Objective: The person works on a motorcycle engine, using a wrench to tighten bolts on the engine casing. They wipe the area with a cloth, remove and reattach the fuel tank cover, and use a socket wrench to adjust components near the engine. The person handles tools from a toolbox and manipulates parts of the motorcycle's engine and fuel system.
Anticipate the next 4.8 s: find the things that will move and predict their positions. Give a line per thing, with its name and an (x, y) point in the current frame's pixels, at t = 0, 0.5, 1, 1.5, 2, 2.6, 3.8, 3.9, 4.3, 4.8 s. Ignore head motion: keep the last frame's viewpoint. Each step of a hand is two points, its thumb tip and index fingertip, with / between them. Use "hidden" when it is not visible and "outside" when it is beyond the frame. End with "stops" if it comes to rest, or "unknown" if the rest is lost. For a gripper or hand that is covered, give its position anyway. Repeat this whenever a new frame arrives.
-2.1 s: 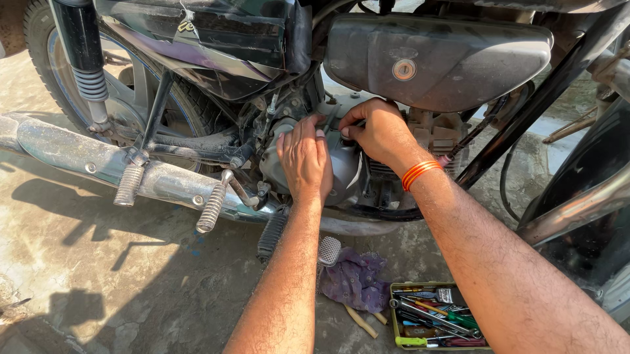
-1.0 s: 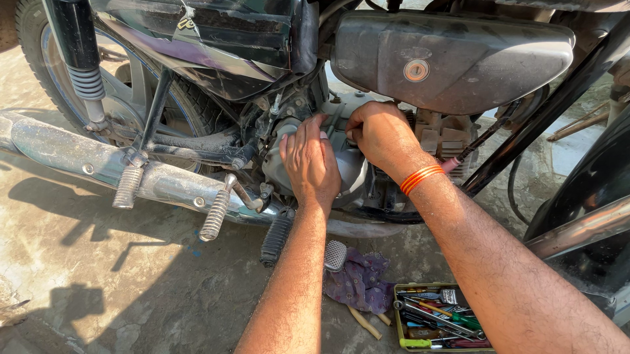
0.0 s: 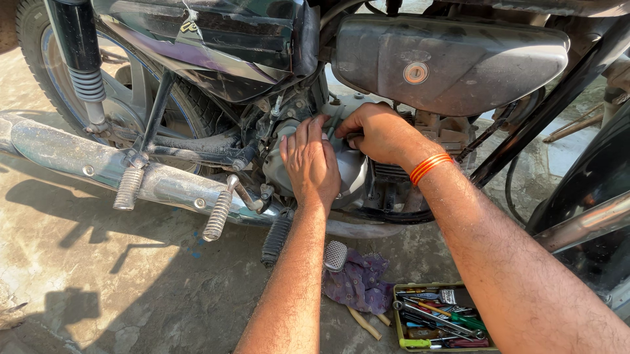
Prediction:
left hand: (321, 140)/(323, 117) (323, 139)/(323, 118) (323, 139)/(323, 117) (323, 140)/(323, 116) (324, 139)/(324, 118) (324, 141)/(323, 117) (321, 140)/(321, 116) (322, 138)/(319, 116) (330, 144)/(310, 129) (369, 180)/(306, 129)
right hand: (353, 146)/(337, 136) (345, 147)/(354, 135) (352, 148)/(348, 134) (347, 147)/(343, 127) (346, 143)/(348, 124) (349, 140)/(352, 133) (343, 143)/(354, 136) (344, 143)/(350, 135) (348, 148)/(345, 141) (355, 135)/(340, 124)

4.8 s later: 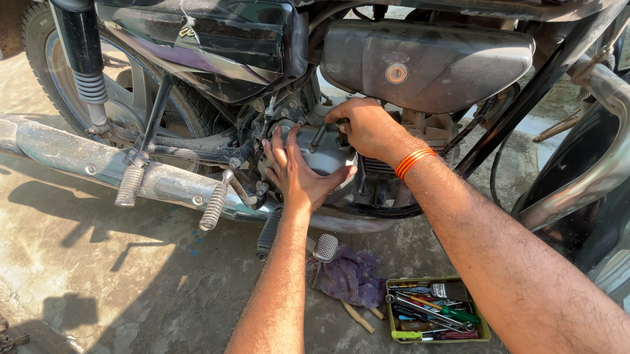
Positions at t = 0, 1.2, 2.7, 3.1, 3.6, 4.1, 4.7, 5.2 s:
right hand: (342, 130)/(329, 120) (344, 143)/(332, 134) (337, 137)/(337, 133) (339, 129)/(345, 132) (334, 144)/(342, 135) (344, 142)/(331, 140) (343, 141)/(328, 136) (339, 142)/(333, 132)

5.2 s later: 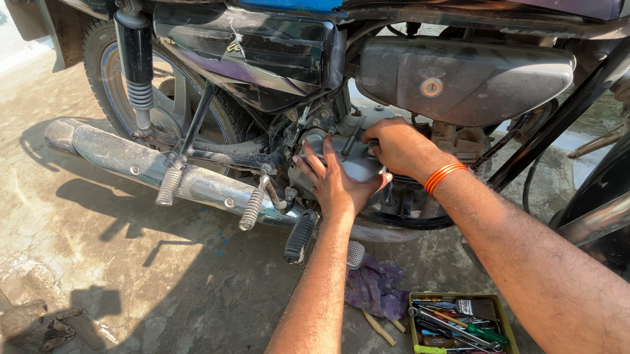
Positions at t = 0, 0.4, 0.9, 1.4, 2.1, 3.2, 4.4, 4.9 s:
right hand: (370, 152)/(364, 143) (380, 152)/(358, 145) (369, 153)/(371, 136) (387, 142)/(366, 129) (386, 152)/(363, 145) (372, 151)/(370, 142) (365, 151)/(371, 140) (375, 157)/(362, 146)

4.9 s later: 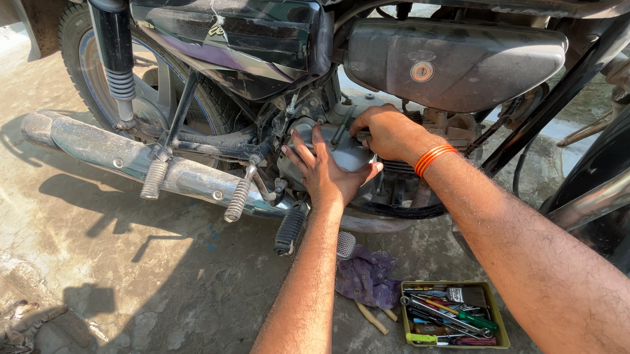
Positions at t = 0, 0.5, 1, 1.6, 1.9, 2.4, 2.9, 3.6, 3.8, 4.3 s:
right hand: (366, 146)/(353, 135) (357, 147)/(365, 136) (359, 143)/(367, 133) (357, 143)/(370, 134) (364, 136)/(361, 129) (359, 131)/(361, 131) (358, 143)/(357, 130) (359, 144)/(361, 136) (348, 138)/(373, 136) (360, 144)/(360, 134)

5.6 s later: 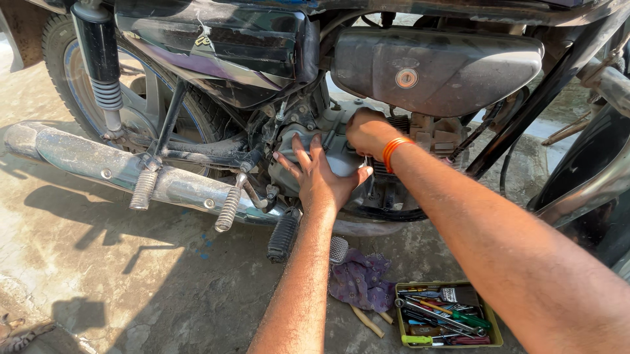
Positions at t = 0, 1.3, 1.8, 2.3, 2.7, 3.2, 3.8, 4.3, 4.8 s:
oil filler cap: (352, 146) (353, 143) (351, 144) (353, 142) (350, 141) (348, 133) (348, 138) stops
metal kick-start lever: (241, 181) (241, 181) (241, 181) (241, 181) (234, 179) (227, 176) (209, 189) stops
left hand: (370, 174)/(314, 131) (369, 174)/(317, 133) (369, 173)/(316, 133) (372, 177)/(317, 135) (293, 172)/(269, 143) (229, 165)/(208, 168) (196, 171)/(173, 158) (229, 190)/(205, 185) (232, 207)/(205, 184)
right hand: (349, 135)/(356, 134) (350, 140)/(350, 139) (347, 144)/(359, 141) (349, 143)/(350, 136) (347, 137)/(350, 136) (348, 136)/(345, 130) (346, 135)/(346, 133) (349, 136)/(365, 137) (348, 135)/(368, 144)

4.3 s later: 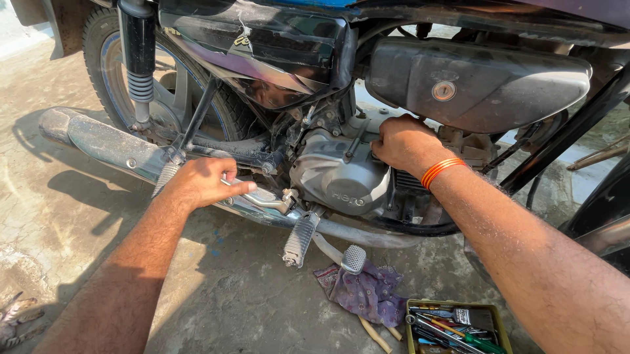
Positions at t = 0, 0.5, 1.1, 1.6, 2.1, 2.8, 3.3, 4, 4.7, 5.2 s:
metal kick-start lever: (232, 184) (230, 186) (255, 186) (264, 195) (268, 191) (271, 191) (272, 192) (276, 196) (280, 199) (282, 196)
left hand: (248, 190)/(224, 183) (251, 208)/(225, 182) (259, 198)/(264, 181) (263, 205)/(271, 200) (272, 200)/(267, 198) (272, 200)/(270, 195) (271, 199)/(270, 197) (272, 199)/(270, 197) (277, 196)/(276, 185) (288, 200)/(288, 186)
right hand: (374, 147)/(389, 149) (373, 145)/(392, 155) (373, 142)/(394, 151) (374, 159)/(373, 151) (371, 150)/(386, 159) (366, 146)/(390, 151) (378, 152)/(390, 158) (388, 181)/(384, 192) (359, 265)/(357, 248) (356, 289)/(367, 256)

